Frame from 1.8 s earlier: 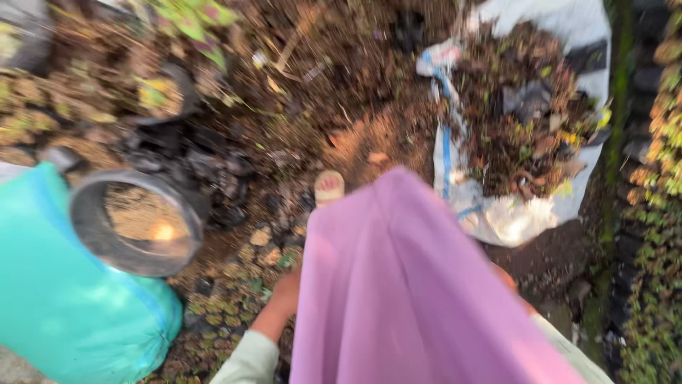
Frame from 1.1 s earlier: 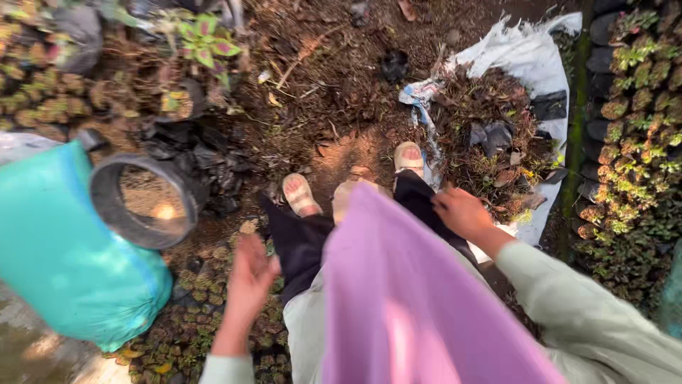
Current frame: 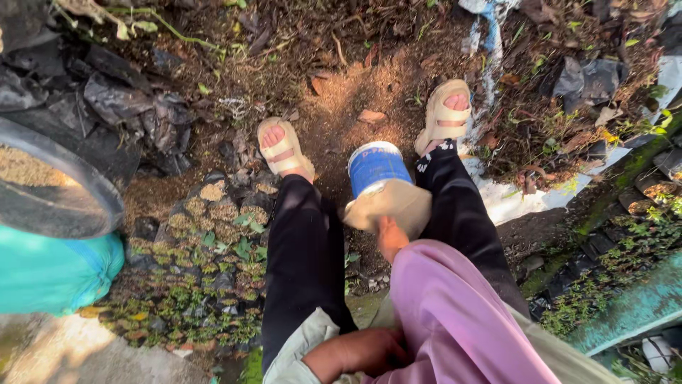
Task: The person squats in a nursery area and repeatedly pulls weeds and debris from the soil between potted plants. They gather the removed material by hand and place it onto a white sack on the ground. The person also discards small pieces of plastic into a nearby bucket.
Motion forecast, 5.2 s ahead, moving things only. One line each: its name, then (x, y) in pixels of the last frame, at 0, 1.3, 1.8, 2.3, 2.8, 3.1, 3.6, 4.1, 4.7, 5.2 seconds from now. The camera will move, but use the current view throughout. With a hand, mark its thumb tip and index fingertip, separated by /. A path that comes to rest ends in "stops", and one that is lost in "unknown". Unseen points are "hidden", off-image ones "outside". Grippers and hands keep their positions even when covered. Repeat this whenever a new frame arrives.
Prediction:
brown cardboard piece: (388, 207) (375, 191) (373, 198) (355, 183) hidden hidden hidden hidden hidden hidden
left hand: (392, 371)/(406, 368) (411, 368)/(424, 363) (409, 365)/(423, 360) (378, 233)/(398, 230) (356, 139)/(368, 133) (343, 120)/(355, 111) (238, 192)/(245, 179) (225, 141)/(214, 111) (350, 80)/(344, 64) (317, 87)/(313, 75)
right hand: (382, 217)/(378, 203) (425, 192)/(424, 188) (411, 187)/(391, 166) (389, 95)/(370, 87) outside outside outside outside outside outside

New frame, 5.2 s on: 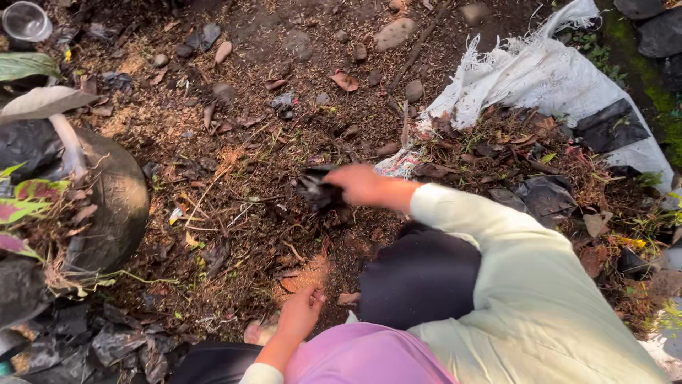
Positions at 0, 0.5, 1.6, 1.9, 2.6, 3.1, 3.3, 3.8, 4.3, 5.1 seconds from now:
white woven sack with blue stripe: (543, 165) (541, 149) (509, 131) (486, 156) stops
crumpled black plastic bag: (318, 189) (349, 166) (349, 166) (349, 166) (349, 166) (349, 166) (349, 166) (334, 146) (354, 135) (186, 52)
left hand: (324, 299)/(320, 288) (327, 305)/(323, 293) (323, 299)/(320, 291) (323, 267)/(323, 254) (329, 208)/(329, 198) (316, 245)/(311, 233) (285, 289)/(279, 276) (277, 286)/(273, 273) (277, 286)/(273, 272) (270, 289)/(267, 276)
right hand: (351, 189)/(334, 175) (463, 116)/(457, 111) (421, 111)/(417, 104) (445, 167)/(446, 164) (508, 175)/(506, 160) (383, 176)/(390, 157) (340, 162)/(362, 137) (340, 159)/(347, 115) (391, 126)/(385, 113) (413, 80)/(411, 77)

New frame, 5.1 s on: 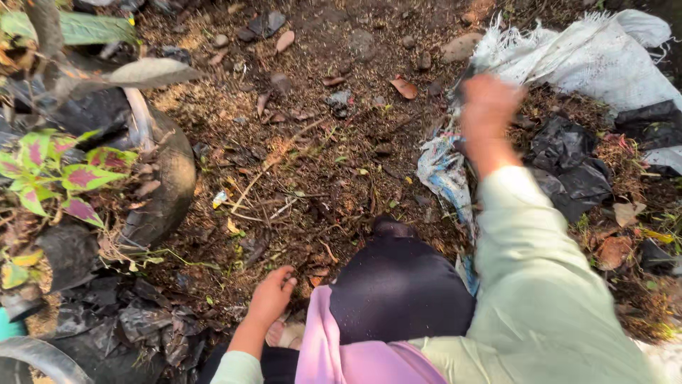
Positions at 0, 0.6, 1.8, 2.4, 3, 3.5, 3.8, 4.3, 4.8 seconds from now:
white woven sack with blue stripe: (570, 171) (579, 167) hidden (390, 86) (378, 87) (407, 71) (390, 90) stops
crumpled black plastic bag: (461, 91) outside stops
left hand: (296, 279)/(292, 266) (296, 275)/(293, 263) (289, 284)/(287, 274) (284, 272)/(281, 263) (282, 270)/(280, 259) (268, 290)/(265, 279) (284, 298)/(279, 273) (404, 332)/(417, 321) (267, 371)/(278, 353)
right hand: (473, 92)/(471, 89) (472, 120)/(473, 115) unknown

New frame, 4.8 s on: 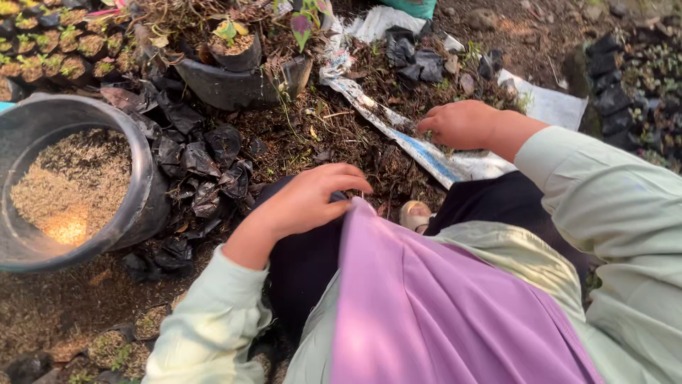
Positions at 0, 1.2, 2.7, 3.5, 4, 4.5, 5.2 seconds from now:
left hand: (349, 205)/(367, 191) (322, 206)/(323, 205) (353, 165)/(358, 168) (347, 161)/(353, 167) (349, 162)/(352, 167) (355, 189)/(357, 180) (329, 192)/(331, 169)
right hand: (437, 142)/(421, 133) (397, 184)/(413, 194) (377, 170)/(370, 174) (370, 167)/(368, 170) (369, 173)/(370, 173) (358, 175)/(355, 171) (369, 183)/(368, 183)

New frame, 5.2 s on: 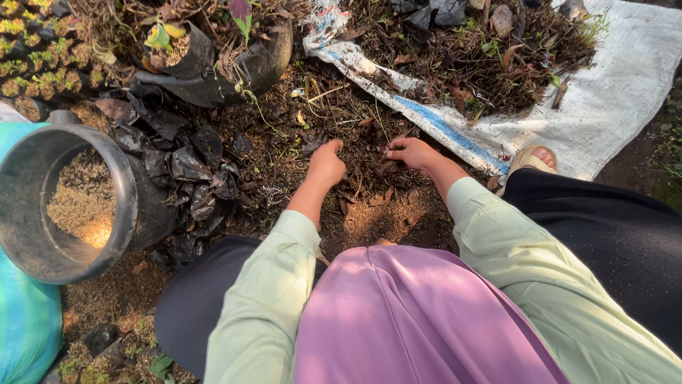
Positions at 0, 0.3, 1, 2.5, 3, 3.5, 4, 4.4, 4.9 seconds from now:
left hand: (340, 168)/(342, 141) (286, 128)/(282, 97) (238, 287)/(239, 274) (235, 165)/(235, 153) (245, 129)/(258, 125) (254, 133)/(265, 129) (267, 143)/(275, 139) (287, 136)/(292, 132) (336, 110)/(332, 101)
right hand: (384, 153)/(384, 153) (398, 128)/(397, 127) (404, 131)/(403, 115) (319, 202)/(289, 187) (320, 180)/(301, 171) (405, 175)/(385, 161) (480, 106)/(498, 86) (407, 120)/(412, 104) (364, 135)/(359, 124)

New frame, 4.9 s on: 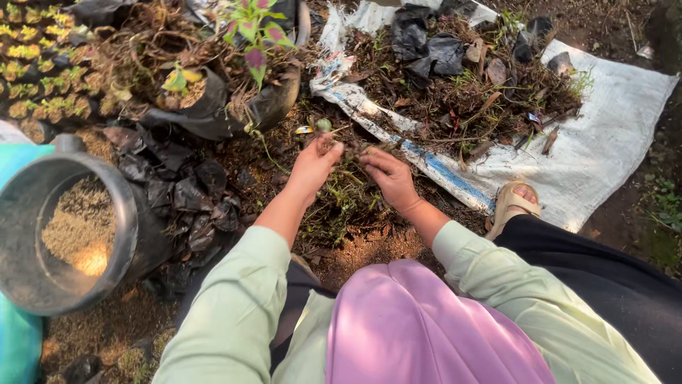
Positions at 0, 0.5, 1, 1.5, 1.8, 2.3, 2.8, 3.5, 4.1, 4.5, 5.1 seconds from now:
small plant with reddish leaves and roots: (332, 144) (328, 146) (296, 156) (264, 148) (310, 143) (292, 138) (290, 149) (231, 143) (249, 159) (253, 159) (226, 165)
left hand: (340, 146)/(336, 137) (301, 127)/(311, 134) (297, 152)/(307, 163) (278, 155)/(277, 157) (323, 143)/(325, 148) (309, 142)/(314, 144) (305, 156)/(313, 151) (241, 143)/(250, 138) (264, 164)/(272, 161) (269, 161)/(275, 159) (244, 165)/(250, 161)
right hand: (366, 170)/(362, 159) (385, 150)/(381, 142) (366, 171)/(368, 138) (367, 141)/(370, 129) (349, 166)/(340, 159) (368, 155)/(364, 154) (315, 199)/(314, 188) (424, 115)/(421, 106) (427, 141)/(434, 129) (362, 227)/(345, 214) (406, 157)/(411, 147)

